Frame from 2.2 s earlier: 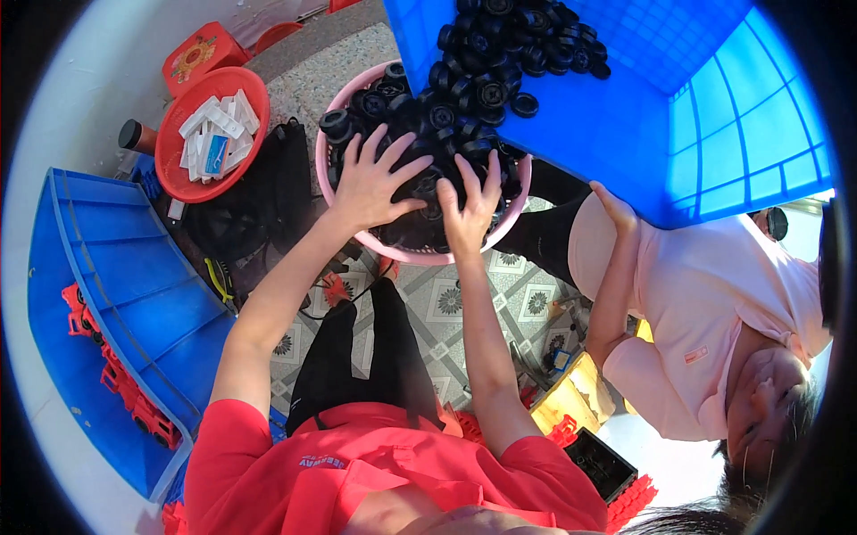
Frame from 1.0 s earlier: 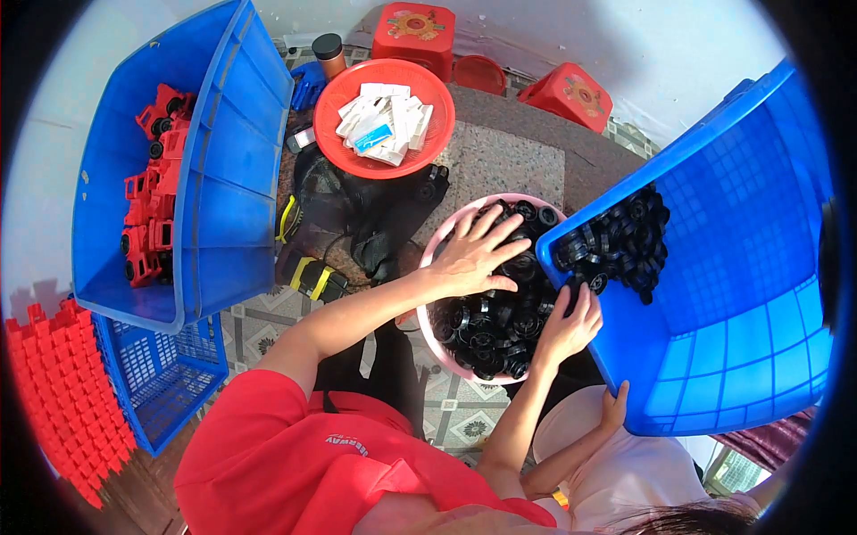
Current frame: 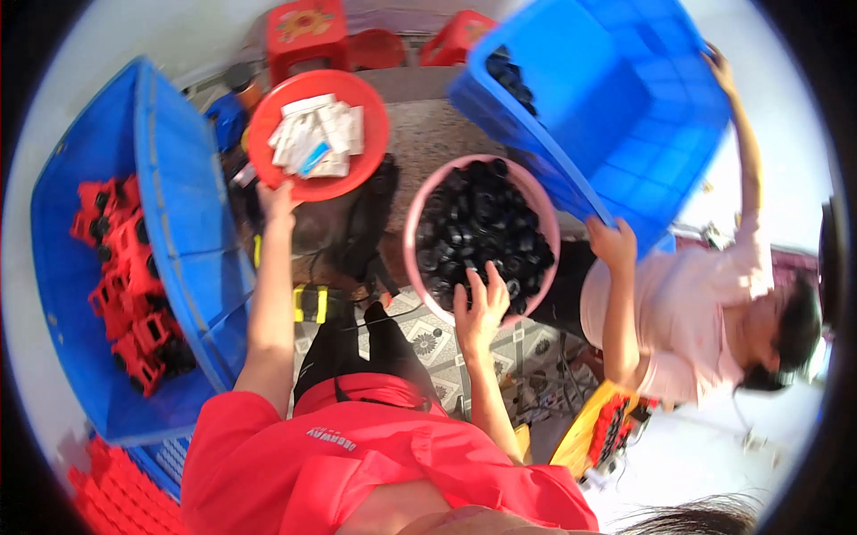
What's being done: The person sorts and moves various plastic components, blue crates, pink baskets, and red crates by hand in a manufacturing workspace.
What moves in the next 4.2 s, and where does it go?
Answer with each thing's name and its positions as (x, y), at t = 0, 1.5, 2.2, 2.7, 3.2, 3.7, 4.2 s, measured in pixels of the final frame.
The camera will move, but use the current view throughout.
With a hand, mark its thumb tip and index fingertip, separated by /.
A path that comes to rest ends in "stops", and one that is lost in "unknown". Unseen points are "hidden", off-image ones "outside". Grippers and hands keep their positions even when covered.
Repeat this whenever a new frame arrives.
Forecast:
small clear box with blue label: (313, 158) (313, 158) (336, 157) (491, 223) (576, 288) (579, 296) (643, 343)
left hand: (288, 177)/(273, 172) (300, 184)/(287, 173) (304, 188)/(289, 175) (318, 202)/(288, 194) (402, 269)/(369, 240) (456, 287)/(434, 255) (413, 292)/(387, 269)
right hand: (463, 287)/(474, 270) (411, 230)/(417, 207) (332, 167)/(334, 154) (518, 263)/(508, 250) (605, 348)/(594, 339) (617, 376)/(608, 362) (629, 402)/(625, 366)

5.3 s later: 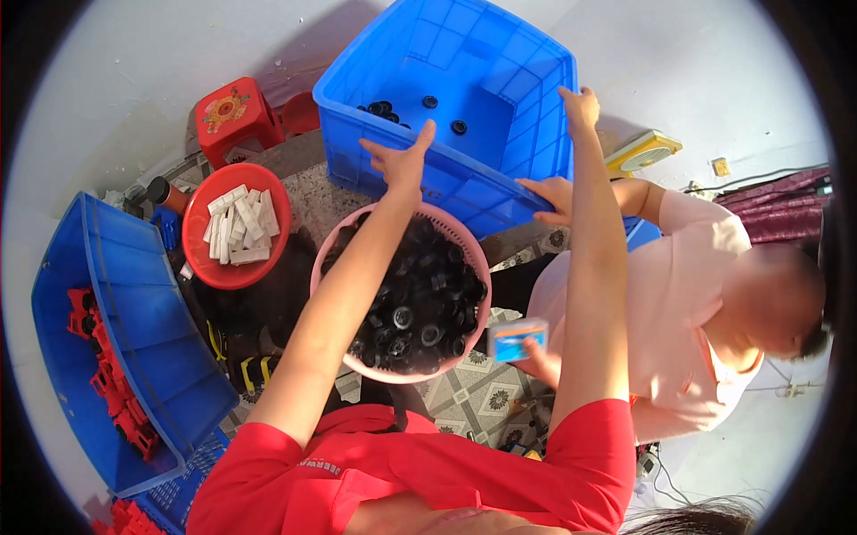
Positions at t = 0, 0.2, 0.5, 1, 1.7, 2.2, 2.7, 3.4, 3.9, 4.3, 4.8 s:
large blue plastic crate: (453, 114) (453, 116) (446, 115) (436, 92) (365, 69) (317, 67) (285, 55) (295, 23) (277, 24) (261, 20) (262, 28)
left hand: (433, 125)/(362, 147) (434, 131)/(359, 149) (444, 141)/(375, 138) (372, 155)/(347, 142) (306, 236)/(288, 221) (298, 250)/(300, 238) (290, 248)/(293, 242) (298, 225)/(297, 221) (287, 226)/(289, 220) (277, 225)/(281, 218) (270, 234)/(273, 221)
right hand: (561, 89)/(582, 89) (555, 103)/(571, 108) (558, 110)/(557, 118) (565, 46)/(563, 45) unknown

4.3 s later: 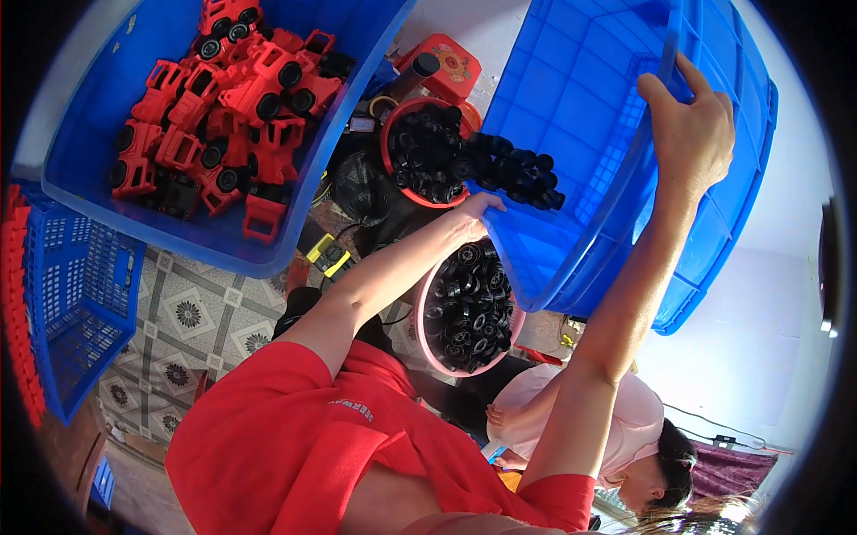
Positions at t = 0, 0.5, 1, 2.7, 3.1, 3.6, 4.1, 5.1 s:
large blue plastic crate: (632, 147) (633, 157) (619, 242) (633, 372) (644, 382) (648, 385) (658, 352) (617, 205)
left hand: (503, 206)/(505, 205) (502, 208)/(502, 201) (500, 239)/(496, 212) (528, 387)/(525, 370) (533, 383)/(533, 368) (540, 383)/(542, 375) (562, 341)/(562, 330) (628, 162)/(628, 134)
right hand: (650, 78)/(680, 60) (673, 99)/(704, 83) (723, 223)/(749, 219) (687, 370)/(722, 359) (679, 381)/(710, 362) (673, 378)/(705, 361) (717, 357)/(737, 349) (620, 244)/(621, 245)

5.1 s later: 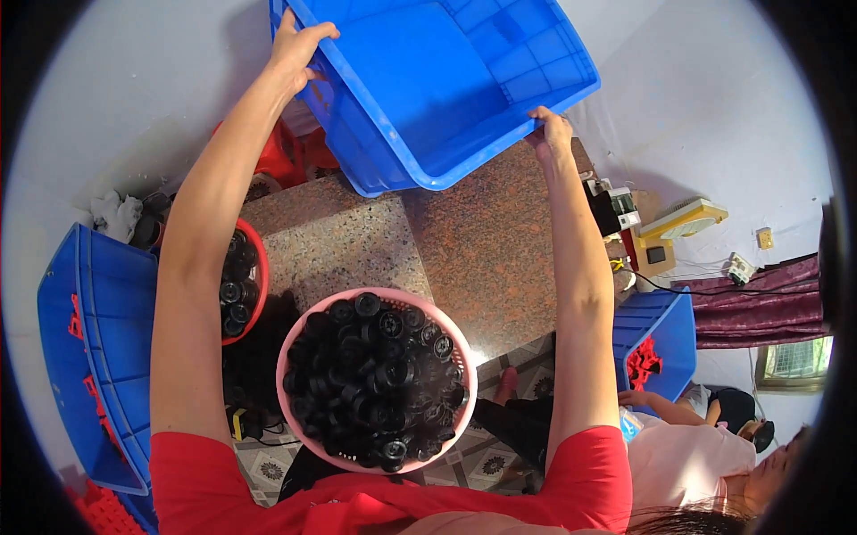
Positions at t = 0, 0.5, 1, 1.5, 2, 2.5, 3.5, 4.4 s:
large blue plastic crate: (428, 80) (442, 97) (436, 94) (449, 106) (439, 108) stops
pink basket of wheels: (376, 380) (376, 380) (376, 380) (376, 380) (378, 377) (388, 347) (363, 289) (363, 289)
left hand: (340, 30)/(313, 8) (361, 35)/(353, 2) (371, 93)/(344, 70) (276, 314)/(269, 285) (314, 435)/(290, 409) (316, 398)/(304, 366) (234, 351)/(213, 328) (222, 367)/(202, 354)
right hand: (533, 108)/(538, 107) (488, 144)/(500, 141) (467, 127)/(482, 126) (478, 94)/(484, 99) (514, 234)/(507, 242) (491, 318)/(485, 316) (282, 361)/(268, 338) (236, 291)/(234, 269)

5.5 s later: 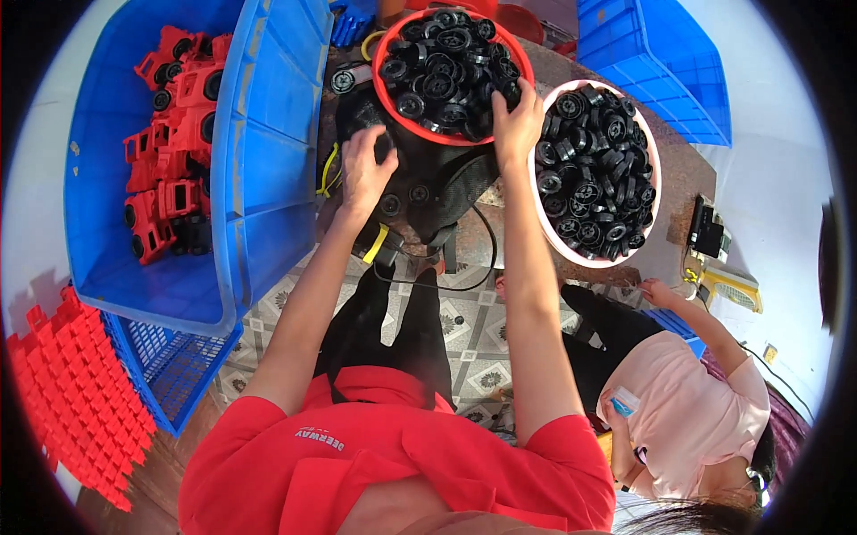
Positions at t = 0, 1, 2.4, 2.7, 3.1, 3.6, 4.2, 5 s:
black cap with attached device: (408, 160) (408, 160) (408, 160) (408, 160) (387, 150) (394, 142) (416, 198) (597, 338)
black battery pack with yellow straps: (375, 242) (375, 242) (375, 242) (369, 239) (357, 236) (357, 237) (357, 256) (475, 318)
handful of black toy wheels: (380, 147) (327, 117) (551, 182) hidden hidden hidden hidden hidden
left hand: (393, 152)/(386, 124) (334, 117)/(326, 109) (557, 197)/(551, 171) (373, 211)/(348, 189) (362, 232)/(343, 242) (363, 233)/(348, 238) (349, 254)/(364, 245) (483, 337)/(505, 304)
right hand: (498, 95)/(524, 81) (482, 148)/(494, 140) (512, 233)/(537, 223) (433, 202)/(481, 170) (427, 200)/(451, 171) (418, 182)/(429, 162) (457, 240)/(460, 216) (636, 404)/(649, 363)

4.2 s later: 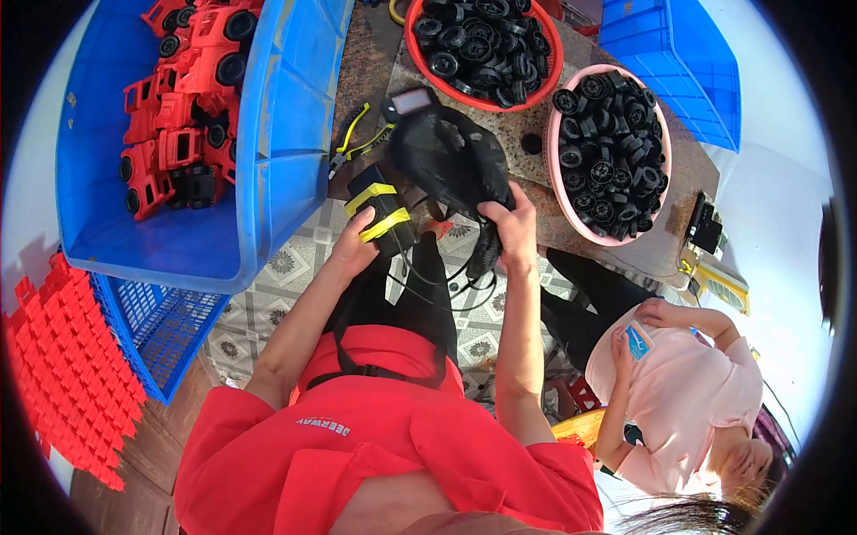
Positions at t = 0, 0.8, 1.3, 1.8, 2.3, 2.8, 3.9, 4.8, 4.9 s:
red round basket: (483, 48) (483, 48) (483, 48) (483, 48) (483, 48) (483, 48) (507, 46) (525, 58) (525, 58)
black cap with attached device: (449, 158) (615, 315) (733, 311) (679, 236) (665, 207) (682, 220) stops
black battery pack with yellow straps: (379, 211) (509, 280) (658, 304) (651, 229) (646, 216) (649, 235) stops
left hand: (369, 209)/(383, 202) (512, 302)/(530, 273) (665, 322)/(650, 291) (664, 244)/(647, 221) (652, 224)/(627, 203) (522, 198)/(517, 176) (475, 48)/(434, 24) (523, 138)/(513, 109) (580, 135)/(563, 87)
right hand: (485, 205)/(488, 181) (643, 383)/(655, 346) (721, 334)/(729, 330) (667, 250)/(672, 250) (661, 225)/(663, 225) (635, 271)/(638, 272) (602, 263)/(589, 257) (677, 195)/(677, 193) (675, 184)/(674, 181)

